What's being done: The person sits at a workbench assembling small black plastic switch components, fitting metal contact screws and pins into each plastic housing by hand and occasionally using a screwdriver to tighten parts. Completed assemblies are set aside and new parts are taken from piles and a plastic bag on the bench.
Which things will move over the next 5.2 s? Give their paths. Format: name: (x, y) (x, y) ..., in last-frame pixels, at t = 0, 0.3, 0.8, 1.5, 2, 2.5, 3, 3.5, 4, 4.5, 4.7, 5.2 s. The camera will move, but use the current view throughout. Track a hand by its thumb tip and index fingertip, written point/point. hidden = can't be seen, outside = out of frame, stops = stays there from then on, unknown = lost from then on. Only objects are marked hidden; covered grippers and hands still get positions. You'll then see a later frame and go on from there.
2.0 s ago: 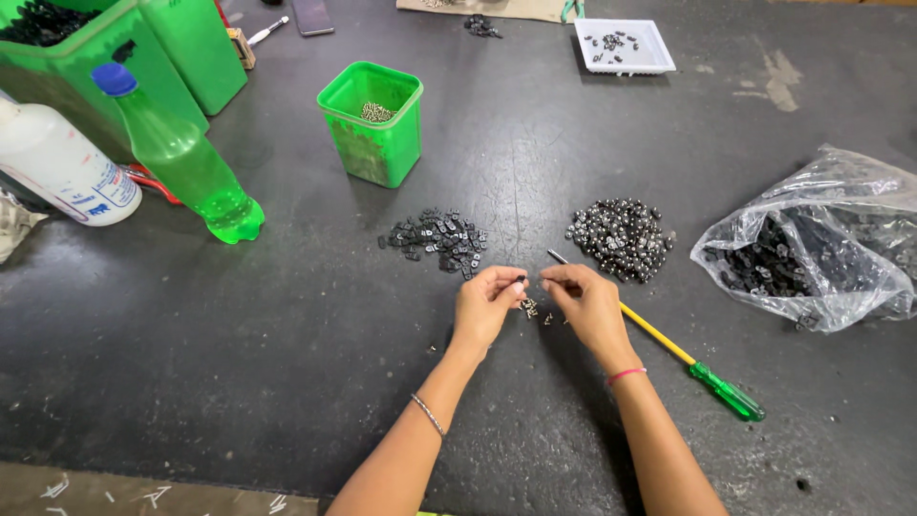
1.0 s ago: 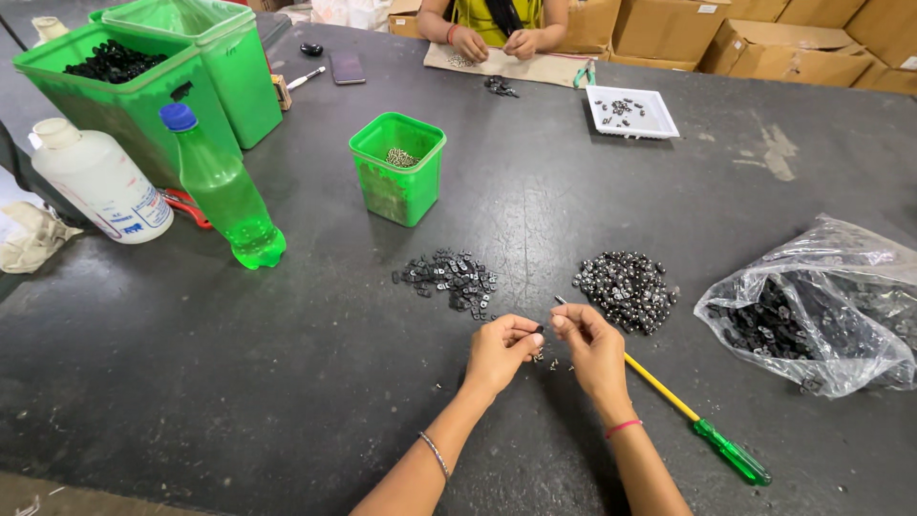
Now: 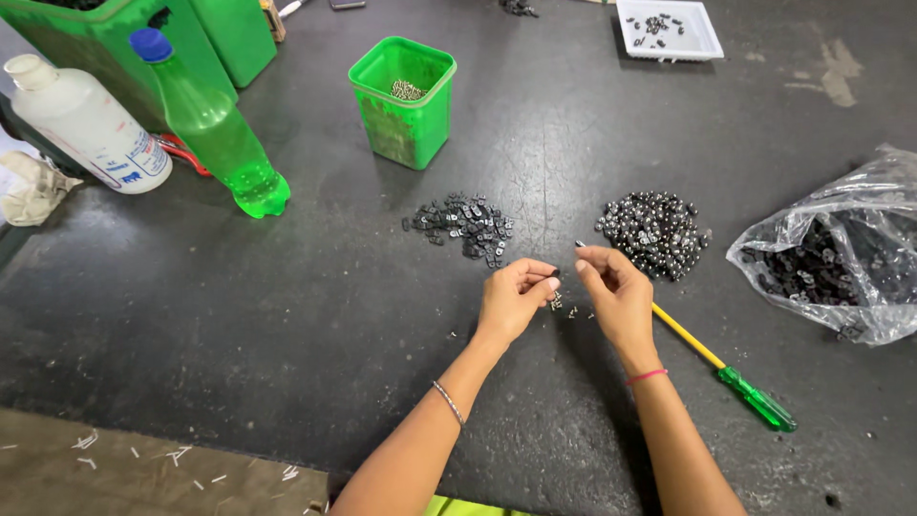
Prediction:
small black plastic switch piece: hidden hidden hidden hidden hidden hidden hidden (505, 257) (511, 258) (533, 260) stops
tiny metal screw: (576, 262) (572, 266) (566, 269) (564, 275) (562, 280) hidden hidden hidden hidden hidden hidden hidden
left hand: (554, 281)/(553, 272) (554, 280)/(552, 272) (554, 281)/(552, 272) (556, 279)/(551, 274) (557, 285)/(552, 280) (565, 288)/(561, 285) (472, 235)/(470, 232) (511, 262)/(502, 253) (514, 258)/(505, 260) (532, 264)/(530, 251) stops
right hand: (582, 265)/(581, 254) (580, 265)/(579, 259) (573, 269)/(575, 268) (568, 275)/(575, 275) (567, 280)/(574, 271) (572, 281)/(575, 279) (663, 244)/(675, 237) (612, 265)/(611, 261) (585, 303)/(583, 290) (566, 302)/(563, 295) stops

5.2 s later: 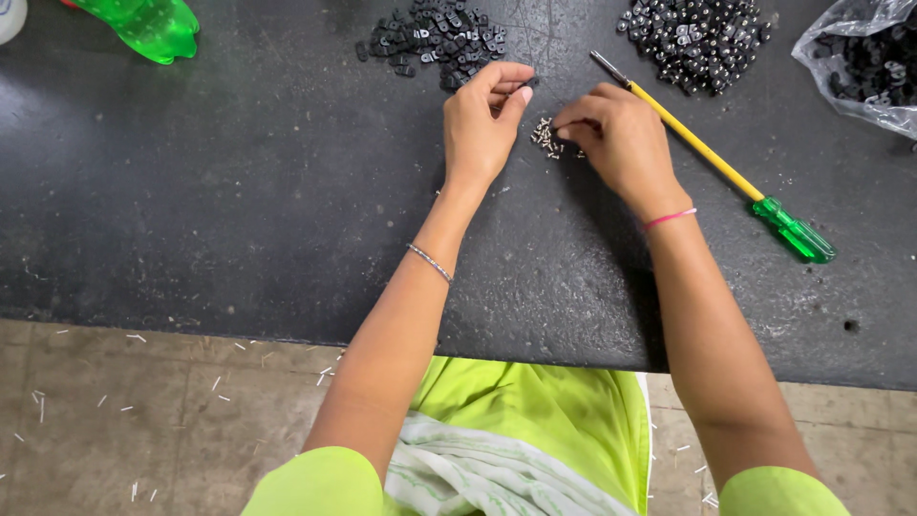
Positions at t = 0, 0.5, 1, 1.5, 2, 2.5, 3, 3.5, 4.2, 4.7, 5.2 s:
small black plastic switch piece: (529, 82) (537, 89) (542, 95) (564, 99) (560, 93) (565, 91) (568, 96) (569, 80) hidden hidden hidden
tiny metal screw: hidden (559, 129) (584, 88) (568, 95) (564, 97) (568, 93) hidden hidden hidden hidden hidden
left hand: (524, 89)/(525, 70) (531, 96)/(532, 77) (537, 101)/(539, 82) (558, 108)/(559, 97) (554, 101)/(555, 92) (558, 101)/(559, 89) (559, 102)/(559, 94) (553, 85)/(556, 76) (470, 50)/(486, 40) (486, 114)/(490, 111) (476, 119)/(478, 118)
right hand: (566, 132)/(563, 123) (564, 130)/(566, 121) (594, 88)/(589, 79) (575, 90)/(583, 82) (570, 96)/(577, 90) (572, 91)/(582, 82) (576, 95)/(575, 86) (577, 86)/(574, 79) (498, 148)/(500, 116) (495, 174)/(495, 170) (484, 178)/(485, 172)

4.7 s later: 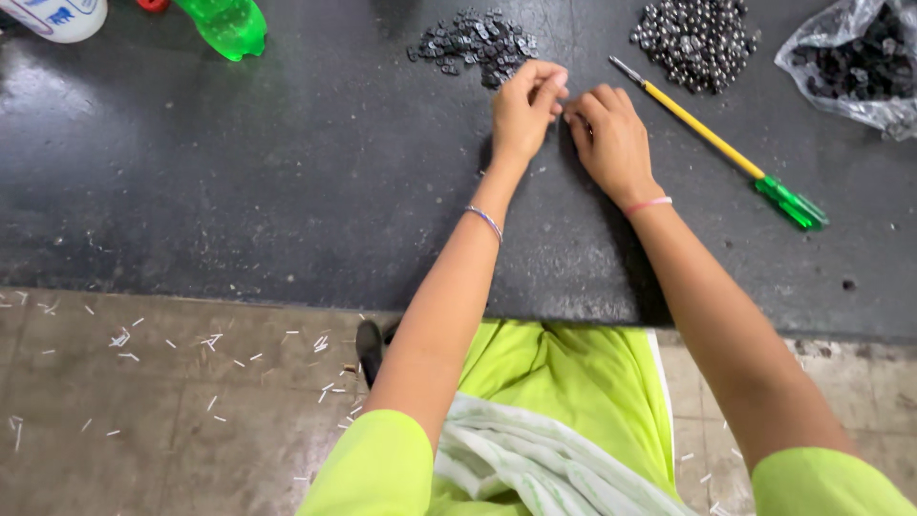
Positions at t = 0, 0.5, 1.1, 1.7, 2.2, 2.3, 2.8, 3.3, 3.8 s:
left hand: (564, 73)/(564, 73) (557, 75)/(557, 76) (577, 87)/(575, 89) (599, 65)/(596, 68) (595, 31)/(593, 35) (595, 28)/(593, 33) (598, 42)/(595, 47) (594, 49)/(600, 36) (590, 66)/(598, 52)
right hand: (573, 121)/(575, 116) (564, 124)/(568, 116) (587, 124)/(593, 114) (615, 93)/(621, 82) (606, 54)/(608, 38) (605, 52)/(606, 35) (606, 68)/(611, 51) (628, 49)/(633, 29) (631, 46)/(632, 29)

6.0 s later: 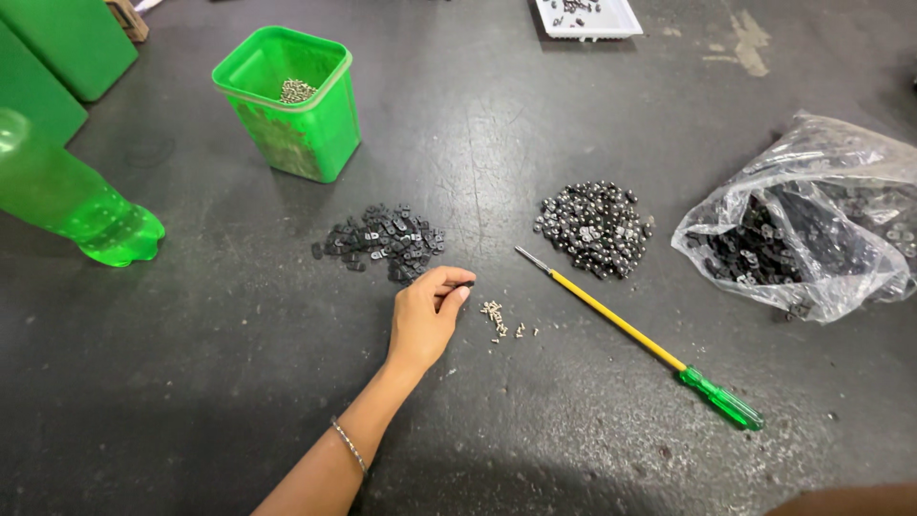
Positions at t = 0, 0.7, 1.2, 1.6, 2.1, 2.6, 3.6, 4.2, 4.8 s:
small black plastic switch piece: (467, 284) (463, 289) (462, 290) (480, 299) (471, 286) (483, 296) (488, 289) (493, 298) (493, 305)
left hand: (463, 289)/(466, 276) (460, 295)/(463, 282) (458, 296)/(463, 284) (476, 303)/(479, 289) (465, 291)/(473, 274) (478, 300)/(480, 292) (484, 299)/(483, 288) (487, 306)/(486, 299) (486, 313)/(485, 306)
right hand: (837, 6)/outside (848, 63)/(826, 21) unknown

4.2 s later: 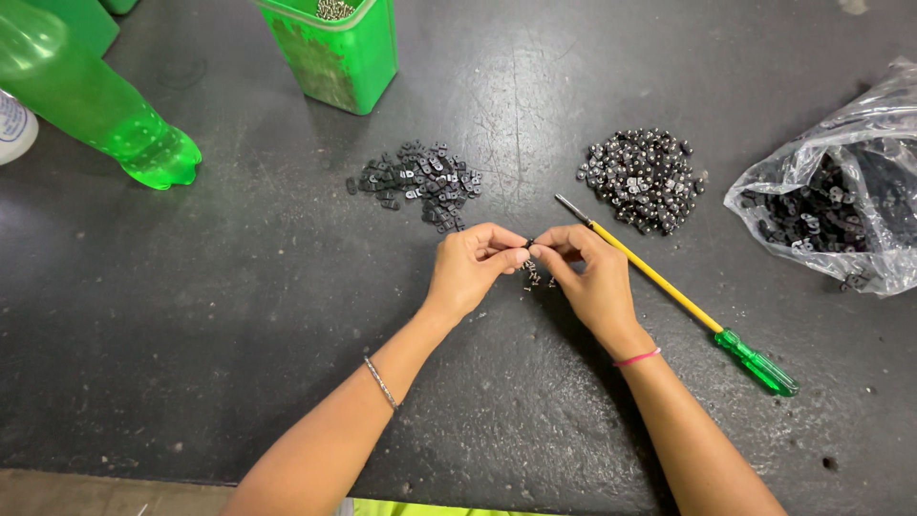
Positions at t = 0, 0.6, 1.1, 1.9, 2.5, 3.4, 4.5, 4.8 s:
small black plastic switch piece: (529, 244) (528, 251) (531, 248) (528, 258) (533, 252) (533, 243) (526, 239) (502, 213)
tiny metal screw: (532, 247) (531, 252) (532, 250) hidden hidden (536, 243) (529, 240) (505, 212)
left hand: (522, 252)/(521, 245) (521, 258)/(520, 252) (521, 255)/(520, 248) (524, 262)/(523, 260) (529, 258)/(526, 255) (526, 251)/(524, 244) (516, 243)/(513, 238) (498, 223)/(504, 199)
right hand: (539, 251)/(544, 244) (537, 256)/(532, 245) (542, 256)/(536, 240) (537, 255)/(539, 253) (541, 250)/(541, 246) (547, 244)/(540, 231) (588, 235)/(597, 224) (606, 244)/(620, 241)

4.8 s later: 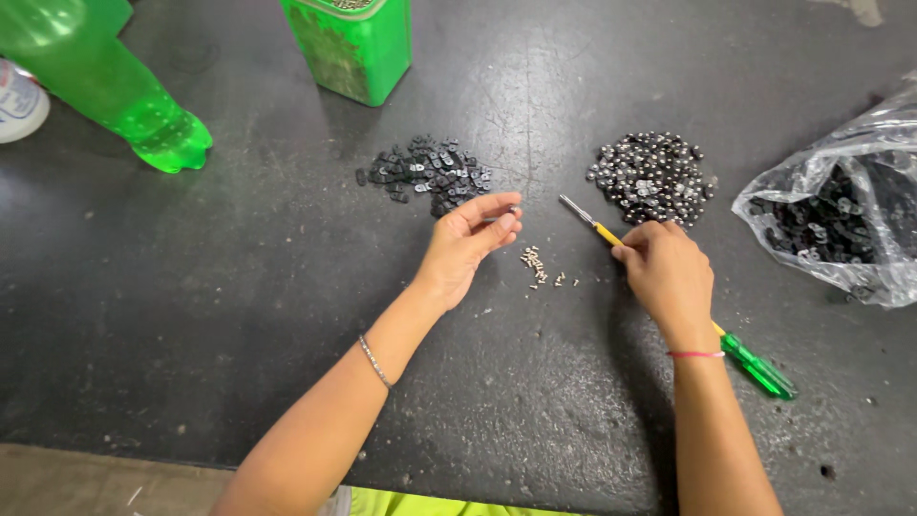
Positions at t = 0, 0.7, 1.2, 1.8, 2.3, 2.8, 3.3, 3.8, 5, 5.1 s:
yellow screwdriver with green handle: (678, 295) (631, 271) (633, 274) (633, 272) (634, 267) stops
small black plastic switch piece: (513, 211) (494, 200) (496, 205) (496, 209) stops
tiny metal screw: (516, 211) (497, 200) (499, 205) (497, 209) stops
left hand: (508, 221)/(515, 198) (486, 207)/(495, 193) (490, 209)/(498, 195) (493, 213)/(498, 199) (498, 220)/(502, 206) (497, 222)/(499, 208) (498, 224)/(501, 209) (490, 213)/(498, 203) (496, 223)/(499, 209) (496, 221)/(499, 208)
right hand: (615, 246)/(628, 243) (566, 246)/(571, 230) (567, 250)/(571, 233) (566, 253)/(570, 235) (576, 244)/(578, 235) (574, 247)/(581, 238) (569, 249)/(583, 236) (574, 244)/(585, 238) stops

